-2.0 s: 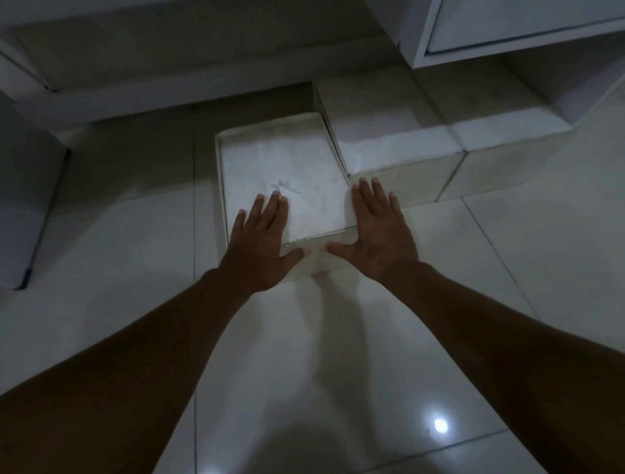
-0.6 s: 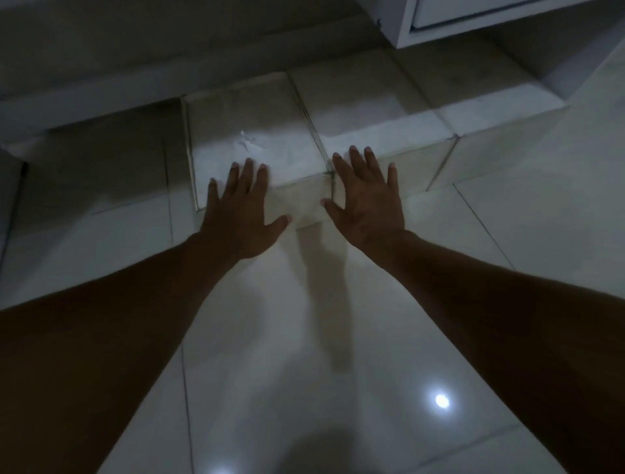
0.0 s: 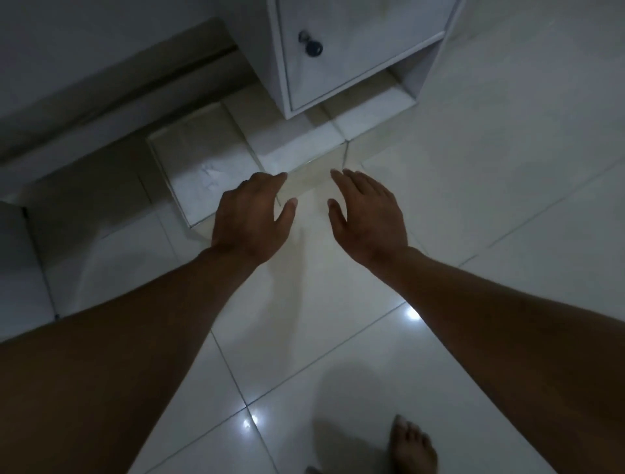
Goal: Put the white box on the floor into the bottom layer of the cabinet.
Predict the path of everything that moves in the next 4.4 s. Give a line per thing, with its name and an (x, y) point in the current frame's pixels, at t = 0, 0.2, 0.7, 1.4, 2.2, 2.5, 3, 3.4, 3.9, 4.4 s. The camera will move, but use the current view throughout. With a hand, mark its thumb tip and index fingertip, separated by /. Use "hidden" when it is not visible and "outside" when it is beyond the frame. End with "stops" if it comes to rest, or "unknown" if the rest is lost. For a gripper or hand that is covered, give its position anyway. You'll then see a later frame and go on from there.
left hand: (293, 198)/(281, 172) (323, 171)/(310, 136) unknown
right hand: (333, 200)/(339, 170) (379, 174)/(391, 136) unknown

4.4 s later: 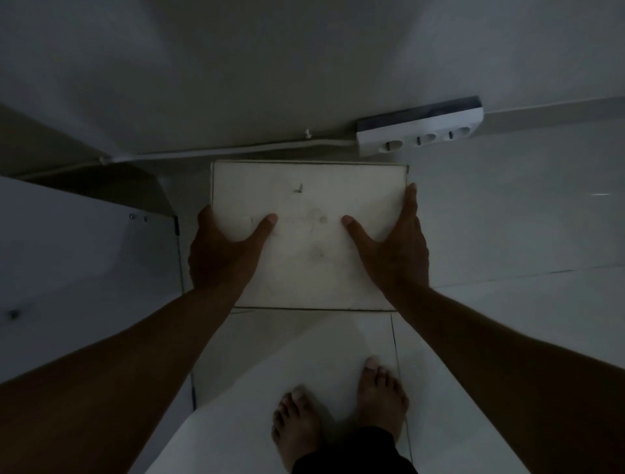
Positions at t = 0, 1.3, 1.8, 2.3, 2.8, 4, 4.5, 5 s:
white box with smudged lid: (309, 236) hidden hidden hidden hidden hidden hidden outside

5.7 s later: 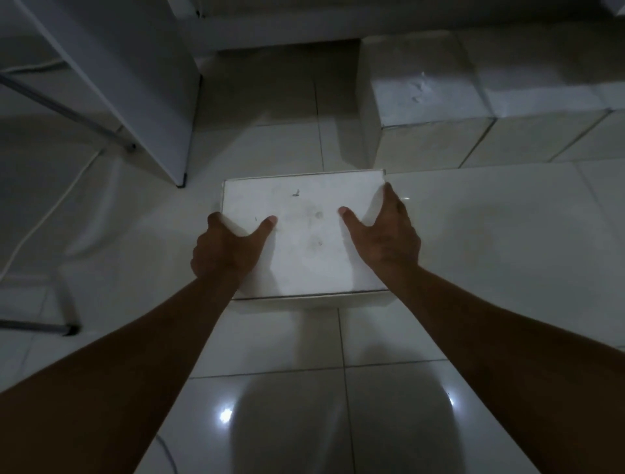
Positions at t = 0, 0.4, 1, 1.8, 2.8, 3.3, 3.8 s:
white box with smudged lid: (307, 236) (307, 236) (292, 208) (307, 196) (331, 128) (328, 98) (326, 94)
left hand: (272, 216)/(219, 216) (300, 196)/(274, 168) (265, 190)/(226, 172) (304, 267)/(287, 202) (339, 185)/(322, 130) (334, 148)/(320, 98) (332, 141)/(319, 92)
right hand: (344, 208)/(389, 182) (308, 304)/(311, 222) (332, 238)/(326, 187) (311, 276)/(319, 203) (365, 177)/(398, 123) (362, 146)/(391, 95) (359, 142)/(386, 92)

